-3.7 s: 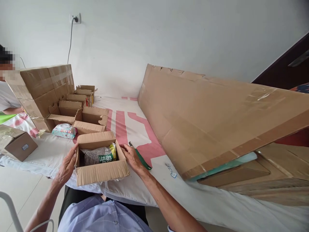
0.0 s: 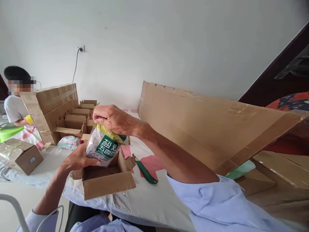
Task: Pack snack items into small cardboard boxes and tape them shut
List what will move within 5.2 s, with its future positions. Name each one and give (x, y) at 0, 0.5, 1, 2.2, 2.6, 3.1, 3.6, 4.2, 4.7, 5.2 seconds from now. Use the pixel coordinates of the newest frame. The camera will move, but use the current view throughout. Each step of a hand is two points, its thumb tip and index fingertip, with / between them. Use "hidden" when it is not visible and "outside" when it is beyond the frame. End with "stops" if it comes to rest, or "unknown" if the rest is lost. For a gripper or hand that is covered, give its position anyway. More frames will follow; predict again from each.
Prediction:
green and yellow snack bag: (105, 144) (94, 134) (95, 134) (96, 129) (98, 127) (98, 130) (99, 129) (137, 121) (142, 126) (147, 125)
small empty cardboard box: (90, 129) hidden hidden hidden hidden hidden hidden (99, 130) (103, 131) (92, 115)
left hand: (101, 163)/(101, 150) (95, 148)/(95, 144) (96, 149)/(96, 143) (94, 141)/(93, 136) (95, 139)/(94, 135) (96, 144)/(95, 138) (97, 142)/(97, 137) (87, 141)/(88, 132) (92, 139)/(93, 135) (71, 127)/(69, 121)
right hand: (97, 119)/(100, 123) (102, 127)/(100, 122) (103, 131)/(96, 132) (105, 132)/(100, 132) (106, 130)/(102, 131) (106, 133)/(102, 134) (106, 138)/(102, 133) (140, 134)/(137, 130) (142, 138)/(139, 135) (144, 137)/(143, 132)

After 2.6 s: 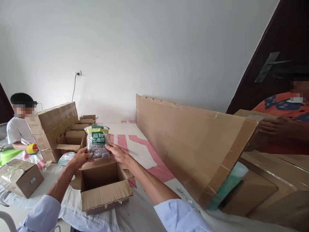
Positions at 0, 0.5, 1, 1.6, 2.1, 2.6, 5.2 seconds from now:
green and yellow snack bag: (98, 142) (98, 145) (99, 144) (132, 133) (137, 136) (141, 135) (134, 145)
small empty cardboard box: hidden hidden hidden (98, 146) (102, 147) (89, 132) (76, 149)
left hand: (95, 154)/(94, 150) (96, 159)/(95, 153) (96, 157)/(96, 152) (88, 157)/(88, 147) (93, 155)/(94, 150) (72, 144)/(70, 138) (81, 161)/(77, 159)
right hand: (104, 145)/(102, 146) (105, 148)/(101, 148) (105, 152)/(101, 147) (135, 147)/(134, 143) (139, 150)/(137, 147) (141, 149)/(140, 145) (136, 156)/(135, 155)

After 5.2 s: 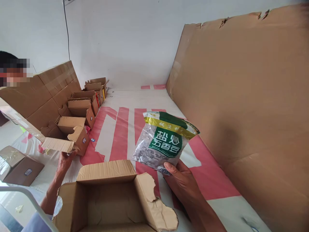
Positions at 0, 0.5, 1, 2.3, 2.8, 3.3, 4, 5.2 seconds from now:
small cardboard box with a torn side flap: (112, 203) (112, 203) (112, 203) (112, 203) (112, 203) (112, 203) (108, 201) (92, 161)
green and yellow snack bag: (163, 142) (162, 142) (160, 142) (29, 182) (50, 173) (58, 166) (55, 168) (57, 163)
small empty cardboard box: (69, 137) (69, 137) (65, 139) (58, 142) stops
left hand: (78, 150)/(75, 146) (76, 150)/(73, 147) (80, 154)/(75, 149) (50, 184)/(49, 175) (69, 170)/(59, 164) (68, 167)/(60, 162) (82, 215)/(84, 206) (71, 169)/(61, 163)
right hand: (163, 159)/(159, 151) (162, 159)/(159, 156) (160, 159)/(157, 154) (61, 173)/(60, 168) (64, 170)/(65, 165) (89, 166)/(88, 157) (135, 203)/(142, 196) (123, 169)/(123, 156)

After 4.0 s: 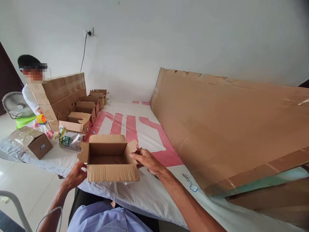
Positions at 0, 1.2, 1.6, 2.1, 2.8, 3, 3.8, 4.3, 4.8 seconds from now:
small cardboard box with a torn side flap: (110, 159) (102, 131) stops
green utility knife: (153, 166) (153, 166) (153, 166) (153, 166) (153, 166) (153, 166) (144, 165) stops
small cardboard box with clear tape: (32, 142) (32, 142) (32, 142) (32, 142) (32, 142) (32, 142) (32, 142) (33, 145) (44, 145)
left hand: (88, 172)/(90, 169) (78, 148)/(70, 144) (77, 144)/(68, 139) (77, 143)/(69, 139) (82, 163)/(84, 157) (83, 164)/(85, 161) (71, 172)/(72, 167) (38, 149)/(23, 143) (47, 149)/(39, 147)
right hand: (128, 155)/(131, 155) (120, 144)/(119, 141) (119, 152)/(118, 150) (119, 153)/(116, 152) (121, 156)/(118, 157) (130, 156)/(128, 154) (145, 169)/(146, 168) stops

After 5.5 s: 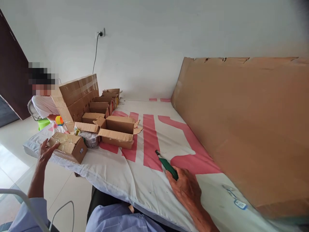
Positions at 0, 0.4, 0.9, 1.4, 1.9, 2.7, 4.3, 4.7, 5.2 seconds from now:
green utility knife: (167, 166) (167, 166) (165, 165) (159, 160) (126, 157) (107, 151) (135, 144) (190, 142) (176, 164)
small cardboard box with clear tape: (78, 151) (90, 155) (118, 162) (118, 162) (118, 163) (116, 164) (120, 162) (122, 161) (124, 161)
right hand: (167, 171)/(169, 169) (168, 171)/(169, 169) (169, 171)/(169, 168) (166, 159)/(162, 168) (138, 155)/(135, 158) (120, 147)/(122, 154) (135, 143)/(148, 148) (189, 146)/(185, 150) (168, 167)/(166, 160)

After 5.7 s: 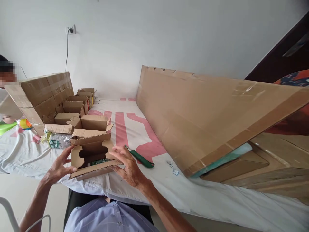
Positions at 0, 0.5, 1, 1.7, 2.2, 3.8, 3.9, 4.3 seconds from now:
green and white drink carton: (99, 162) (99, 162) (99, 162) (99, 162) (99, 162) (93, 160) (92, 156) (96, 133)
left hand: (77, 167)/(76, 146) (81, 172)/(76, 141) (88, 162)/(77, 143) (69, 160)/(73, 154) (84, 179)/(76, 148) (73, 174)/(78, 157) (74, 177)/(78, 157) (76, 155)/(74, 163)
right hand: (111, 165)/(107, 154) (110, 174)/(108, 163) (106, 159)/(106, 151) (120, 147)/(114, 142) (112, 166)/(114, 146) (102, 160)/(102, 157) (101, 157)/(100, 155) (101, 133)/(96, 132)

